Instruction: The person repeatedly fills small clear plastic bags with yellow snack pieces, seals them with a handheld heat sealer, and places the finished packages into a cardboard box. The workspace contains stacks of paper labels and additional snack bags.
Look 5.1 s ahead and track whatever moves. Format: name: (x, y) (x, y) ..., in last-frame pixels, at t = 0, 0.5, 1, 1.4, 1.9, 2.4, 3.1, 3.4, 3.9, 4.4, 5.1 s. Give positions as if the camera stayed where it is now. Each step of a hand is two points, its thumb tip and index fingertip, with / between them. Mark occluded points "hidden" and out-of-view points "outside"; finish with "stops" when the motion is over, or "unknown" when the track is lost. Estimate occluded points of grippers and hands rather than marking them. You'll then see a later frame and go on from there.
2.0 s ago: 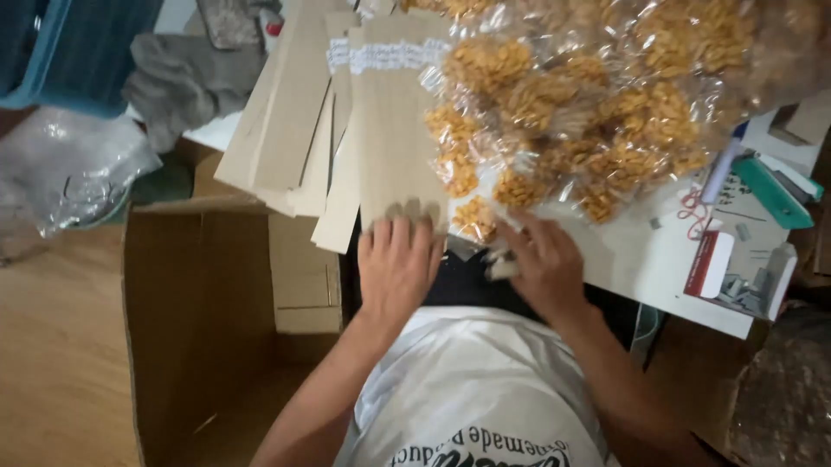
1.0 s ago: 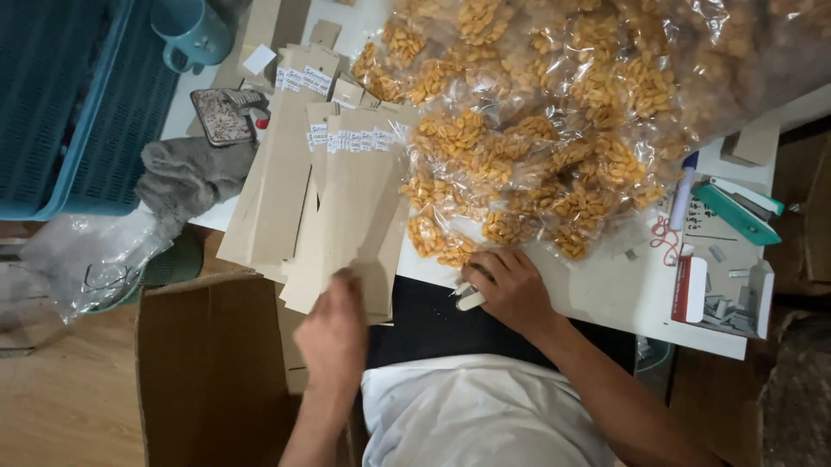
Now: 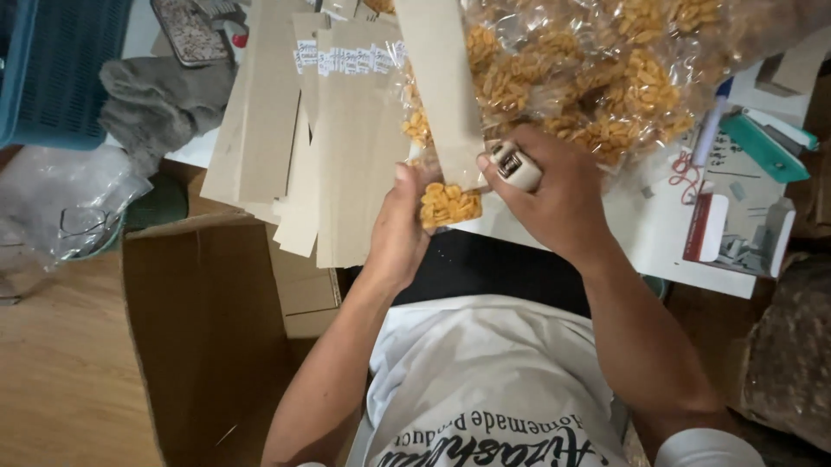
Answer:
small beige stapler: (514, 166) (515, 139) (463, 114) (468, 155) (474, 148) (490, 93) (557, 95) (545, 109) (493, 79) (570, 0) (455, 79)
labeled cardboard strip: (439, 71) (431, 75) (410, 62) (378, 74) (412, 72) (411, 69) (381, 66) (407, 63) (426, 62) (389, 43) (415, 51)
small bag of yellow snacks: (449, 198) (459, 192) (438, 181) (410, 197) hidden hidden hidden hidden hidden hidden hidden
small bag of yellow snacks: hidden hidden hidden hidden hidden hidden hidden (548, 146) (462, 169) (444, 170) hidden
left hand: (399, 156)/(466, 155) (449, 164)/(459, 147) (424, 172)/(409, 178) (394, 193)/(396, 192) (405, 184)/(418, 187) (423, 163)/(429, 191) (418, 159)/(429, 159) (424, 155)/(423, 144) (441, 152)/(447, 183) (420, 143)/(434, 135) (428, 141)/(426, 178)
right hand: (486, 168)/(500, 163) (472, 146)/(494, 148) (465, 64)/(456, 125) (465, 174)/(494, 119) (456, 178)/(457, 126) (482, 58)/(457, 85) (572, 94)/(566, 73) (498, 148)/(515, 142) (486, 43)/(458, 78) (580, 11)/outside (449, 27)/(456, 77)

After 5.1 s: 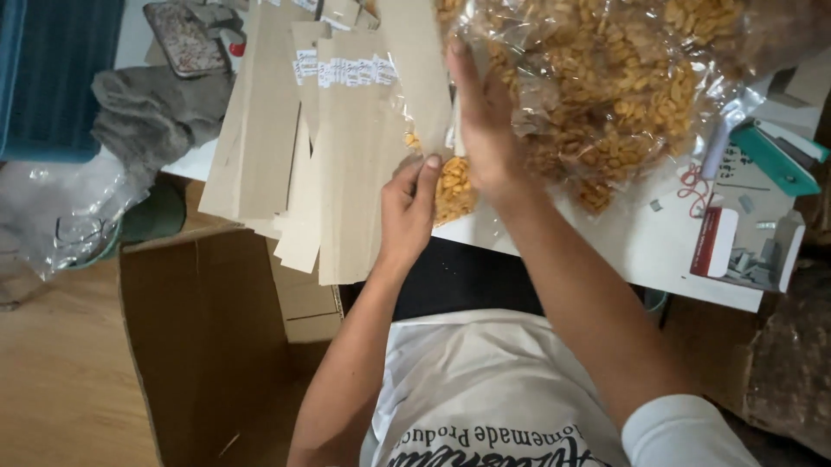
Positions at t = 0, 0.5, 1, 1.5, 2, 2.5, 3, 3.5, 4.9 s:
small beige stapler: (461, 97) (568, 97) (477, 76) (479, 93) (481, 109) (462, 86) (466, 110) (522, 69) (427, 82)
labeled cardboard strip: (422, 78) (410, 100) (424, 97) (392, 106) (438, 112) (438, 109) (398, 118) (394, 113) (419, 120)
small bag of yellow snacks: hidden hidden hidden hidden (451, 179) (465, 189) (431, 168) hidden hidden
small bag of yellow snacks: hidden hidden hidden hidden hidden hidden hidden (448, 157) (448, 190)
left hand: (433, 159)/(430, 196) (422, 151)/(417, 142) (430, 152)/(433, 182) (418, 154)/(415, 136) (402, 141)/(449, 138) (447, 168)/(456, 150) (391, 143)/(392, 140) (393, 144)/(389, 138) (429, 162)/(430, 142)
right hand: (455, 46)/(462, 95) (556, 98)/(552, 93) (441, 82)/(466, 117) (531, 170)/(523, 127) (455, 131)/(468, 101) (455, 47)/(461, 101) (493, 86)/(469, 94) (463, 99)/(468, 104) (431, 35)/(448, 93)

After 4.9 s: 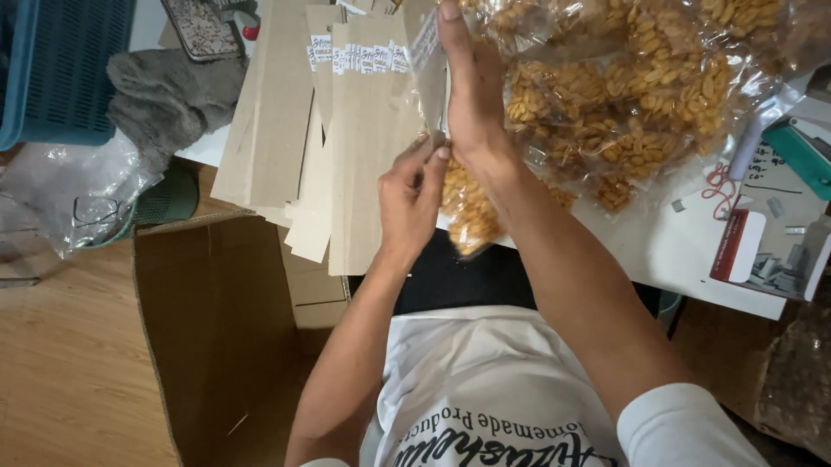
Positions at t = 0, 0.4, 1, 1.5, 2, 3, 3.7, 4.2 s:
small beige stapler: (444, 71) (482, 81) (478, 30) (523, 34) (492, 38) (542, 21) (487, 55) (675, 143)
labeled cardboard strip: (434, 110) (405, 124) (448, 119) (434, 118) (458, 113) (475, 117) (488, 134) (91, 364)
small bag of yellow snacks: (461, 184) (433, 159) hidden hidden hidden hidden hidden hidden
small bag of yellow snacks: hidden hidden hidden hidden hidden (543, 67) (495, 152) (53, 375)
left hand: (442, 155)/(444, 134) (398, 132)/(405, 149) (430, 121)/(420, 162) (427, 117)/(427, 135) (438, 102)/(459, 111) (438, 87)/(448, 71) (481, 124)/(494, 102) outside
right hand: (450, 22)/(465, 84) (483, 75)/(466, 50) (443, 1)/(441, 59) (542, 35)/outside (462, 69)/(483, 64) (506, 58)/(516, 63) outside/(478, 15) (686, 89)/(667, 115)

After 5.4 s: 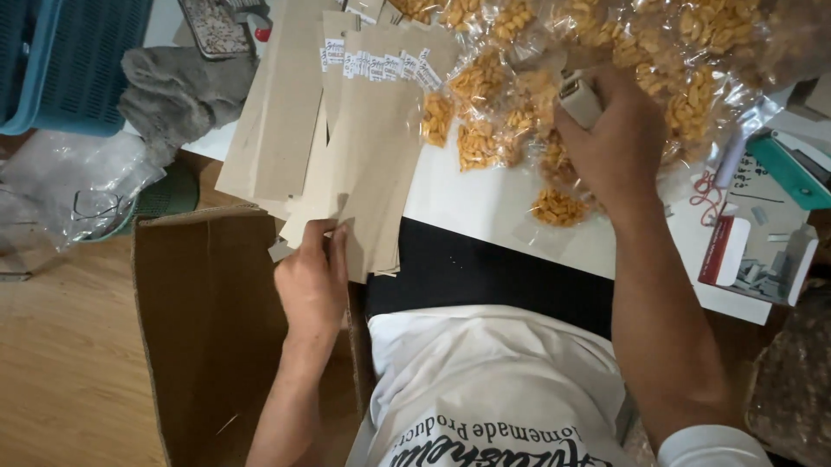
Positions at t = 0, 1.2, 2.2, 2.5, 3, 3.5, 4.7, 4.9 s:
small beige stapler: (580, 101) (496, 93) (620, 101) (613, 180) (614, 170) (604, 192) (572, 138) (579, 134)
labeled cardboard strip: hidden hidden (420, 239) (405, 250) (360, 181) (389, 271) (507, 54) (499, 52)
labeled cardboard strip: hidden hidden hidden (434, 240) (432, 260) stops
small stack of cardboard strips: (393, 169) (426, 171) (465, 227) stops
small bag of yellow snacks: hidden hidden (536, 106) (560, 173) (567, 177) (555, 188) (518, 186) (521, 170)
left hand: (340, 231)/(332, 233) (441, 243)/(399, 187) (442, 315)/(400, 305) (397, 311)/(373, 315) (352, 273)/(349, 259) (383, 321)/(379, 340) (482, 135)/(508, 116) (525, 163)/(512, 116)
right hand: (556, 106)/(576, 90) (469, 93)/(476, 81) (574, 90)/(570, 94) (586, 174)/(593, 184) (591, 164)/(608, 170) (580, 185)/(586, 187) (532, 146)/(545, 140) (528, 137)/(540, 131)

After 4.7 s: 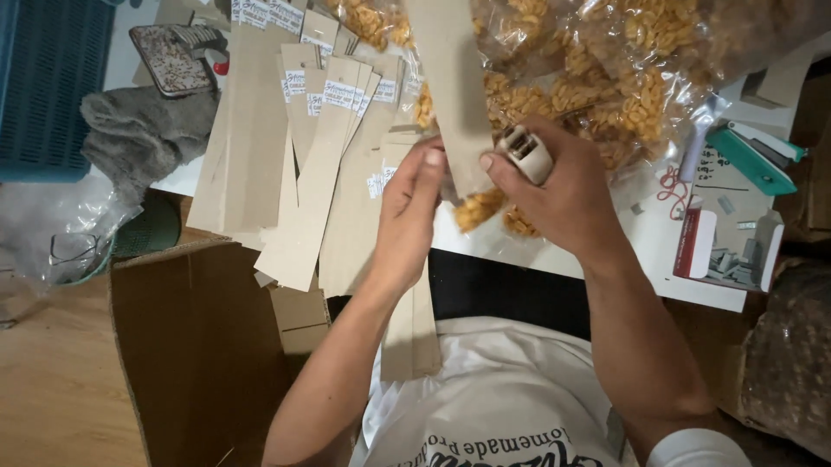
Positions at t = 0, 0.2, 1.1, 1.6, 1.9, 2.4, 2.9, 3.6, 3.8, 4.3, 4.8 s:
small beige stapler: (526, 153) (532, 148) (485, 90) (452, 158) (546, 94) (465, 90) (457, 65) (544, 50) (475, 97) (485, 59) (566, 49)
labeled cardboard strip: (451, 78) (445, 76) (409, 61) (342, 73) (339, 71) (394, 71) (397, 58) (389, 65) (418, 60) (437, 46) (411, 57)
small bag of yellow snacks: (478, 205) (480, 188) (445, 171) (417, 193) (413, 182) hidden hidden hidden hidden hidden hidden
small bag of yellow snacks: hidden hidden hidden hidden (468, 134) (439, 176) (444, 174) (434, 170) hidden hidden hidden
small bag of yellow snacks: hidden hidden hidden hidden hidden hidden hidden (466, 66) (450, 154) (458, 157) (464, 173)
left hand: (434, 160)/(461, 136) (481, 183)/(466, 135) (425, 158)/(421, 183) (398, 181)/(401, 173) (390, 159)/(403, 152) (411, 152)/(426, 174) (418, 161)/(433, 164) (407, 139)/(396, 130) (393, 126)/(435, 119) (444, 142)/(456, 136) (437, 141)/(424, 130)
right hand: (488, 164)/(500, 156) (483, 155)/(495, 148) (485, 47)/(472, 88) (462, 162)/(445, 113) (488, 108)/(499, 113) (430, 97)/(444, 114) (430, 62)/(434, 93) (493, 56)/(508, 80) (447, 112)/(448, 104) (481, 9)/(457, 66) (572, 48)/(575, 27)

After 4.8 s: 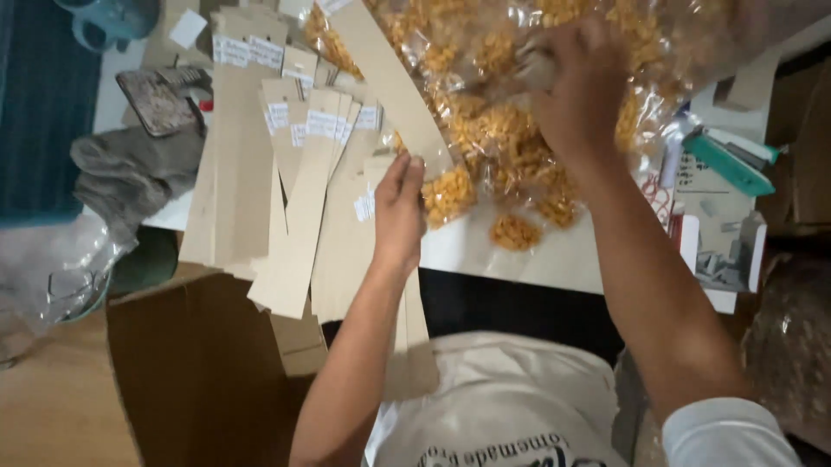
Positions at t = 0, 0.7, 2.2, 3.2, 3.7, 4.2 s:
small beige stapler: (536, 67) (487, 131) (490, 113) (469, 218) (470, 114) (541, 117)
labeled cardboard strip: (387, 84) (427, 86) (426, 109) (413, 121) (436, 130) (397, 123)
left hand: (416, 164)/(406, 152) (415, 159)/(439, 156) (436, 178)/(443, 208) (417, 164)/(432, 161) (444, 195)/(451, 176) (403, 164)/(404, 148)
right hand: (542, 66)/(542, 47) (466, 144)/(465, 132) (480, 100)/(465, 133) (443, 221)/(446, 189) (466, 78)/(455, 120) (494, 154)/(492, 149)

